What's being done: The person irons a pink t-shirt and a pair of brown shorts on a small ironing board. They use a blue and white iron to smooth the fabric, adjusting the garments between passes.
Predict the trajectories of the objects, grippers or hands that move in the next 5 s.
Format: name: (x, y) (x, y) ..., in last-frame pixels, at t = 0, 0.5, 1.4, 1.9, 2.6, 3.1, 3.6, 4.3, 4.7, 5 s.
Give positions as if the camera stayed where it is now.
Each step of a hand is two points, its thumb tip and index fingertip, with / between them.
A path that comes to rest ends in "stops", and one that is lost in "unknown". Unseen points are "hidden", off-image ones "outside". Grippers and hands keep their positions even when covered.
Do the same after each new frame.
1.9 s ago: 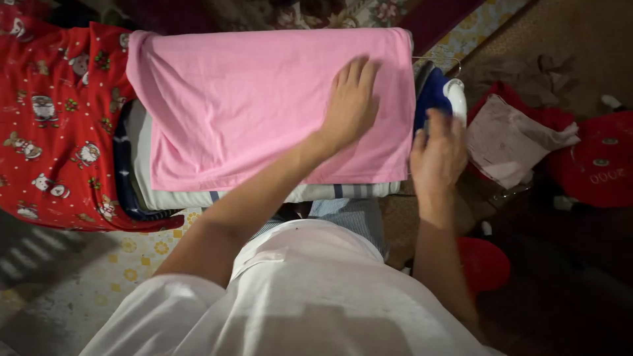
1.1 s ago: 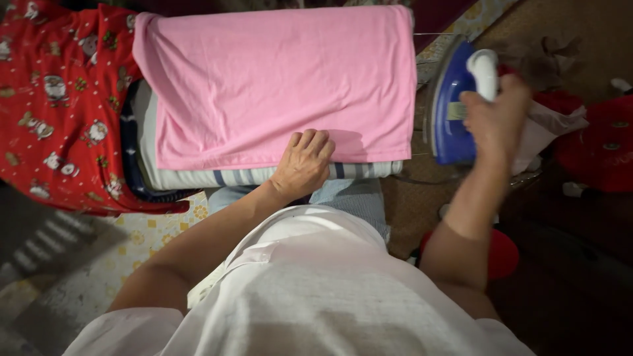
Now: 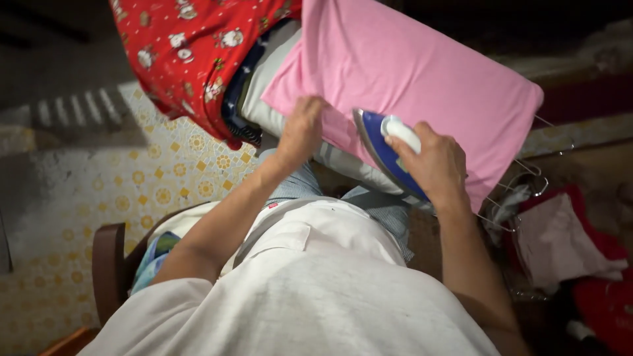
blue and white iron: (393, 148) (375, 126) (356, 100) (395, 90) (354, 43) (334, 86) (327, 117) (385, 77) (427, 79) (389, 156)
pink t-shirt: (405, 99) (414, 91) (418, 88) (427, 79) (428, 82) (418, 98) (405, 86) (412, 99) stops
left hand: (313, 119)/(325, 108) (296, 54)/(289, 47) (290, 51)/(286, 41) outside (299, 68)/(289, 57) (277, 81)/(270, 76) (255, 83)/(258, 70) (337, 108)/(330, 77) (343, 107)/(338, 74) (340, 103)/(338, 72)
right hand: (387, 138)/(411, 141) (372, 117)/(394, 120) (352, 82)/(373, 82) (397, 73)/(415, 86) (348, 16)/(370, 18) (320, 68)/(338, 67) (319, 111)/(337, 106) (380, 60)/(402, 49) (424, 56)/(436, 63) (393, 155)/(403, 151)

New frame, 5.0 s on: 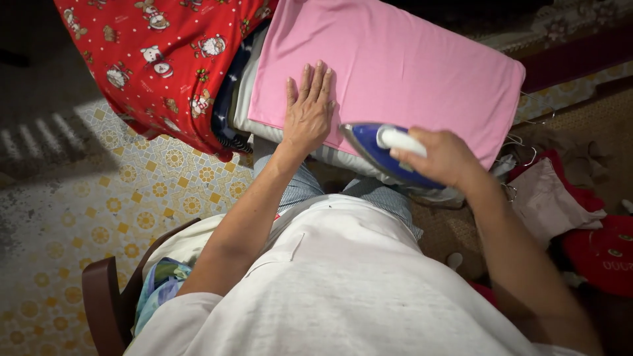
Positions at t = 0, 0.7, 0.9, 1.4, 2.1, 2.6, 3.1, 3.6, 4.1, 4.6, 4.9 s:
blue and white iron: (391, 152) (408, 124) (373, 100) (454, 116) (470, 149) (522, 182) (516, 164) (522, 161) stops
pink t-shirt: (386, 81) (386, 81) (386, 81) (386, 81) (386, 81) (386, 81) (386, 81) (456, 111) (425, 106) (423, 91) (495, 29)
left hand: (332, 102)/(327, 69) (320, 102)/(318, 62) (317, 99)/(308, 58) (356, 118)/(346, 81) (377, 120)/(371, 85) (418, 173)/(428, 132) (421, 179)/(433, 141) (393, 147)/(407, 128) (329, 108)/(334, 83) (316, 70)/(306, 36) outside
right hand: (395, 152)/(403, 145) (408, 107)/(421, 111) (369, 76)/(384, 80) (475, 97)/(485, 101) (500, 137)/(509, 145) (555, 168)/(563, 180) (553, 152)/(551, 162) (503, 163)/(521, 159) (515, 155)/(518, 154) (512, 114)/(509, 119) outside

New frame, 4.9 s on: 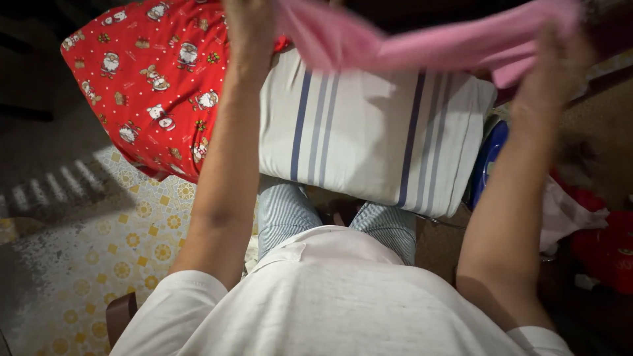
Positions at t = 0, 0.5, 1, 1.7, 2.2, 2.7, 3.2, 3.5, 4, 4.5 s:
blue and white iron: (491, 158) (491, 158) (491, 158) (491, 158) (491, 158) (491, 158) (491, 158) (485, 146) (472, 149) (488, 178)
pink t-shirt: (415, 44) (348, 125) (357, 109) (350, 97) (353, 100) (354, 110) stops
left hand: outside (249, 143)/(260, 123) (282, 63)/(276, 49) outside/(263, 5) (308, 47)/(311, 21) (369, 143)/(380, 126) (392, 171)/(410, 148) (417, 185)/(438, 161) (421, 188)/(442, 164) (411, 184)/(435, 155)
right hand: (546, 25)/(555, 20) (433, 180)/(431, 173) (411, 125)/(428, 111) (436, 85)/(441, 73) (457, 74)/(451, 67) (440, 134)/(477, 109) (454, 200)/(459, 172) (482, 168)/(503, 153) (487, 151)/(499, 148) (503, 182)/(522, 172)

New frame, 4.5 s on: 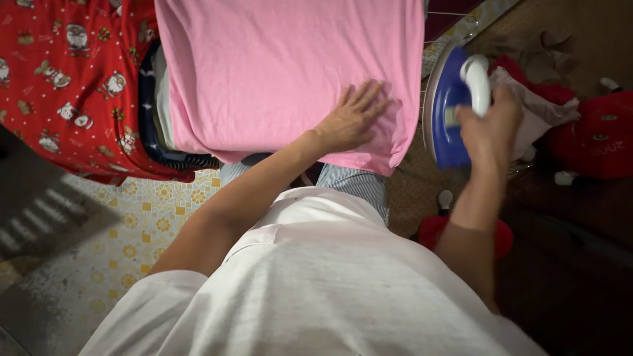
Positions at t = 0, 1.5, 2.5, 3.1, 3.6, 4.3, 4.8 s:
blue and white iron: (457, 107) (269, 107) (196, 100) (227, 119) (266, 97) (231, 74) (253, 71)
pink t-shirt: (292, 74) (284, 69) (278, 67) (281, 62) (302, 60) stops
left hand: (372, 134)/(389, 97) (172, 111)/(162, 95) (146, 124)/(145, 128) (144, 137)/(138, 129) (182, 135)/(160, 115) (187, 136)/(155, 116) (184, 134)/(162, 116)
right hand: (462, 109)/(481, 93) (221, 102)/(246, 89) (133, 94)/(157, 79) (171, 124)/(192, 106) (212, 92)/(237, 81) (171, 64)/(195, 45) (189, 55)/(198, 35)

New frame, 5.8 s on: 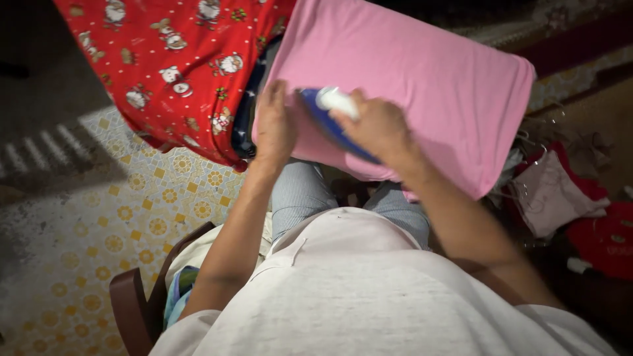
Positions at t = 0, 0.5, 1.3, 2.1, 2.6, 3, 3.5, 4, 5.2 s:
blue and white iron: (336, 121) (450, 101) (509, 169) (517, 147) (535, 98) (492, 146) (492, 56) (447, 156) (391, 107)
left hand: (290, 103)/(287, 76) (352, 104)/(355, 73) (429, 122)/(430, 84) (435, 122)/(438, 82) (437, 121)/(440, 82) (435, 121)/(436, 81) (435, 118)/(433, 80) (398, 105)/(388, 70) (318, 102)/(304, 75)
right hand: (334, 114)/(353, 98) (447, 81)/(459, 71) (522, 154)/(522, 169) (539, 130)/(543, 137) (562, 70)/(563, 85) (505, 130)/(512, 136) (510, 24)/(520, 35) (452, 146)/(468, 147) (390, 94)/(418, 85)

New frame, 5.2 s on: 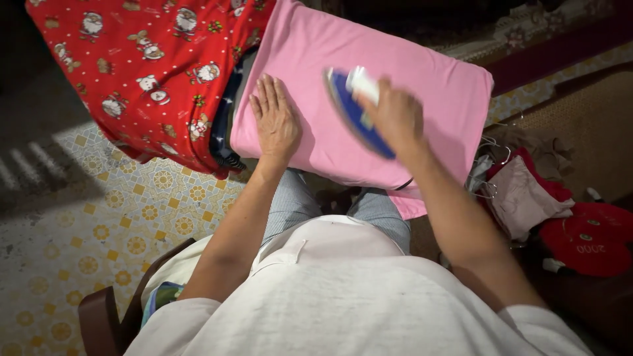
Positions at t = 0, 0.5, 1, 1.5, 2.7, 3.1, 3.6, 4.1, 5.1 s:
blue and white iron: (358, 109) (323, 84) (324, 94) (398, 132) (459, 143) (501, 172) (501, 152) (489, 148) (512, 144)
left hand: (290, 106)/(274, 79) (290, 108)/(273, 83) (271, 112)/(258, 81) (334, 108)/(341, 75) (377, 120)/(375, 87) (419, 147)/(426, 115) (425, 151)/(434, 119) (426, 152)/(435, 119) (363, 118)/(363, 87)
right hand: (356, 96)/(382, 88) (310, 59)/(332, 60) (307, 72)/(326, 67) (397, 115)/(422, 113) (472, 122)/(479, 128) (517, 157)/(520, 170) (516, 132)/(512, 146) (512, 117)/(517, 130) (472, 120)/(475, 119)

